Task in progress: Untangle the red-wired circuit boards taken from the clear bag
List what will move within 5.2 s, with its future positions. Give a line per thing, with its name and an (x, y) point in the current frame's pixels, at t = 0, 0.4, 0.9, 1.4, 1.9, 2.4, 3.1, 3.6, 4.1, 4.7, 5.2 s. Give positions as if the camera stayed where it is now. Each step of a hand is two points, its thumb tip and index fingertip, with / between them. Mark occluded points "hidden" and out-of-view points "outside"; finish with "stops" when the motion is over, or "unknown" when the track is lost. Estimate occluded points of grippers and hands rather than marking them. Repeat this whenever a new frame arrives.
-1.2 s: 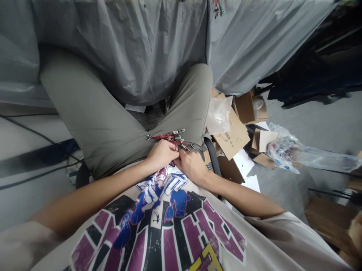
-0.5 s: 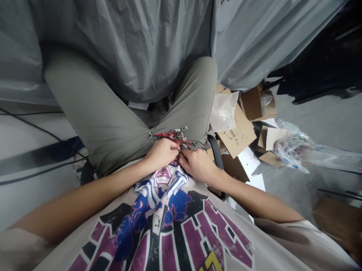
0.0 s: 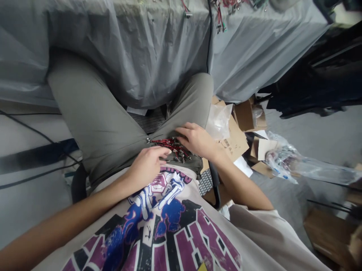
tangled bunch of red-wired circuit boards: (173, 147) (173, 148) (175, 147) (178, 150) (175, 149) (178, 149) (172, 141) (166, 141) (165, 142) (165, 144) (168, 144)
left hand: (159, 159)/(173, 154) (154, 139)/(163, 137) (163, 138)/(167, 136) (174, 145)/(176, 141) (167, 139)/(170, 134) (174, 151)/(176, 144) (171, 148)/(168, 141) (181, 150)/(172, 165) (179, 157)/(174, 167) (177, 160)/(172, 170) (176, 156)/(168, 168)
right hand: (179, 136)/(176, 134) (179, 142)/(177, 142) (178, 142)/(177, 141) (177, 143)/(177, 141) (179, 144)/(175, 138) (177, 146)/(178, 149) (179, 143)/(179, 148) (176, 149)/(176, 151) (174, 153)/(172, 154) (174, 155)/(172, 155) (181, 148)/(177, 143)

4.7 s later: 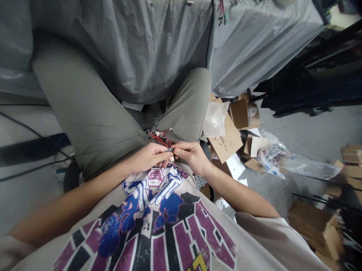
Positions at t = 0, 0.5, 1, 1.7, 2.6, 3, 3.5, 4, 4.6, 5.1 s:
tangled bunch of red-wired circuit boards: (162, 139) (165, 139) (164, 138) (161, 137) (158, 134) (157, 135) (158, 137) (158, 138) (157, 138) (153, 140)
left hand: (174, 155)/(169, 165) (173, 151)/(165, 164) (167, 146)/(163, 155) (165, 149)/(164, 159) (166, 147)/(160, 155) (165, 150)/(159, 156) (164, 153)/(161, 159) (162, 155)/(162, 161) (156, 156)/(160, 160) (154, 155)/(159, 155)
right hand: (172, 150)/(169, 151) (179, 144)/(174, 138) (175, 146)/(171, 146) (168, 151)/(166, 153) (163, 150)/(162, 147) (162, 150)/(161, 149) (163, 153)/(160, 154) (168, 158)/(162, 158) (163, 139)/(162, 129) (156, 148)/(160, 143)

